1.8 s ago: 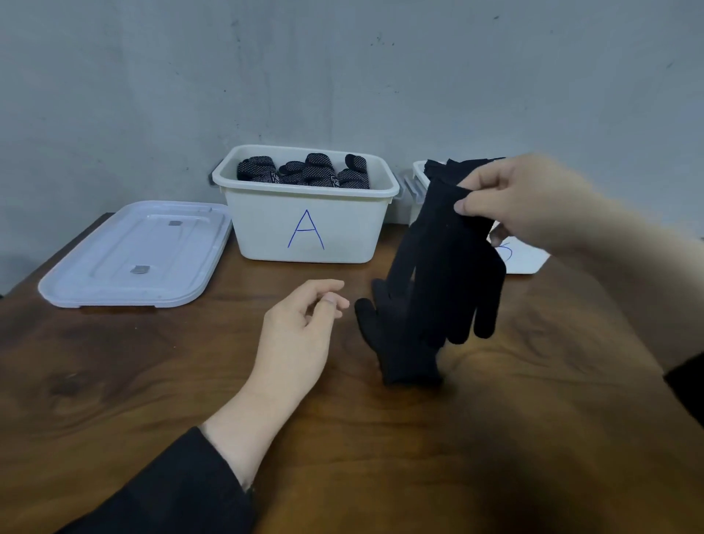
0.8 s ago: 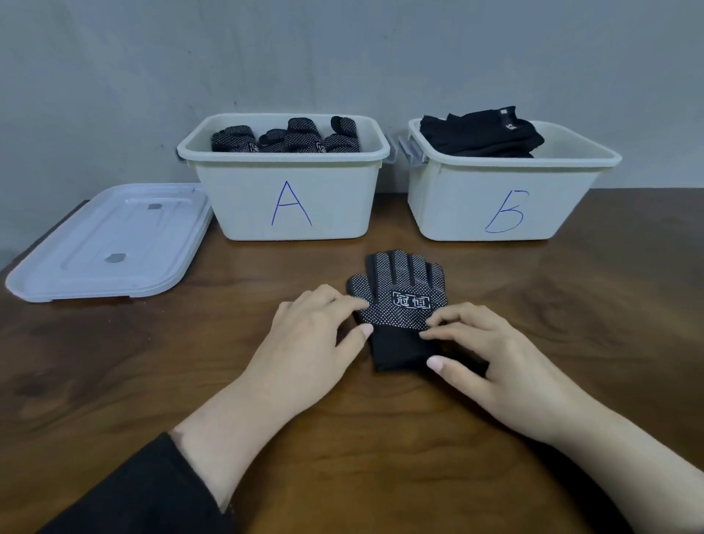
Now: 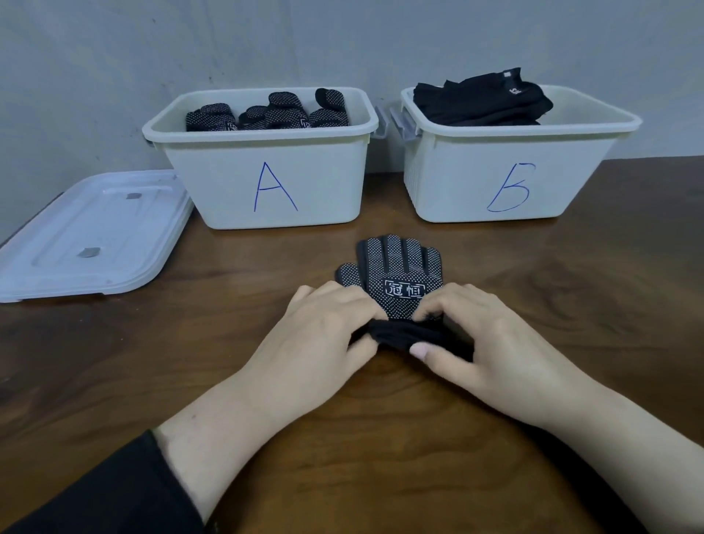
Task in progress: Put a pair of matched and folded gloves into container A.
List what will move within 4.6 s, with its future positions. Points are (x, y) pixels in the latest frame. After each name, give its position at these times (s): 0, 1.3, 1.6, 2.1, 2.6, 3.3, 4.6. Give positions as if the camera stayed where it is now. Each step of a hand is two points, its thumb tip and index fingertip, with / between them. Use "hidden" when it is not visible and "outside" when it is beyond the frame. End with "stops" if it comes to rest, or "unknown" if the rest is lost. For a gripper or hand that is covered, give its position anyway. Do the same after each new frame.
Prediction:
black glove with white grip dots: (396, 295) (395, 279) (396, 278) (392, 278) (390, 277) (399, 286) (401, 279)
black knit glove: (398, 337) (396, 306) (397, 301) (391, 288) (388, 285) (398, 284) (381, 274)
left hand: (383, 330)/(390, 330) (385, 324)/(391, 286) (371, 301)/(380, 296) (369, 277)/(367, 256) (362, 278)/(370, 260) (376, 285)/(383, 260) (309, 244)/(325, 229)
right hand: (415, 348)/(414, 326) (417, 316)/(402, 296) (420, 308)/(406, 306) (418, 285)/(415, 259) (411, 310)/(400, 283) (421, 292)/(414, 276) (388, 280)/(385, 271)

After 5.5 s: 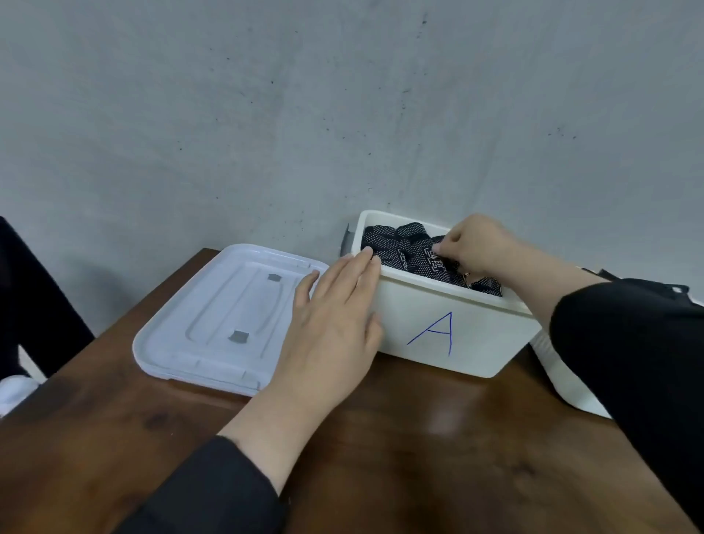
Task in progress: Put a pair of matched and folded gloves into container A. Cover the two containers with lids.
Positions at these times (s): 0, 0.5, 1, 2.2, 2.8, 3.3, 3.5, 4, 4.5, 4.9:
white plastic lid with gray handle: (233, 317) (233, 317) (249, 308) (529, 186) (495, 229) (474, 258) (476, 258) (473, 256) (485, 256) (573, 289)
left hand: (367, 317)/(371, 260) (319, 365)/(310, 345) (283, 375)/(285, 388) (323, 3)/(376, 53) (389, 213)/(379, 223) (376, 238)/(359, 219) (378, 239)/(368, 224) (373, 247)/(349, 245) (361, 229)/(359, 247) (289, 414)/(283, 379)
right hand: (431, 247)/(449, 263) (410, 393)/(393, 389) (378, 456)/(372, 402) (586, 259)/(594, 237) (588, 262)/(571, 286) (549, 284)/(542, 308) (541, 285)/(533, 300) (519, 284)/(520, 290) (536, 281)/(527, 284) (408, 442)/(400, 386)

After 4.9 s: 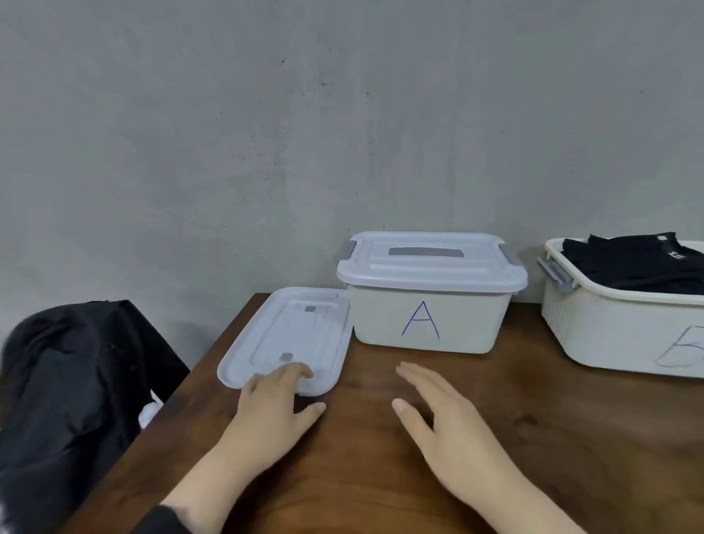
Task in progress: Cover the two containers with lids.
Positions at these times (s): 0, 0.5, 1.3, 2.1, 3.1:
white plastic lid with gray handle: (292, 336) (268, 291) (693, 228) (666, 261) (656, 274)
left hand: (322, 396)/(315, 373) (242, 339)/(246, 335) (534, 172)/(550, 185) (589, 253)/(573, 263) (602, 266)/(558, 258)
right hand: (398, 397)/(393, 362) (377, 418)/(375, 388) outside outside outside

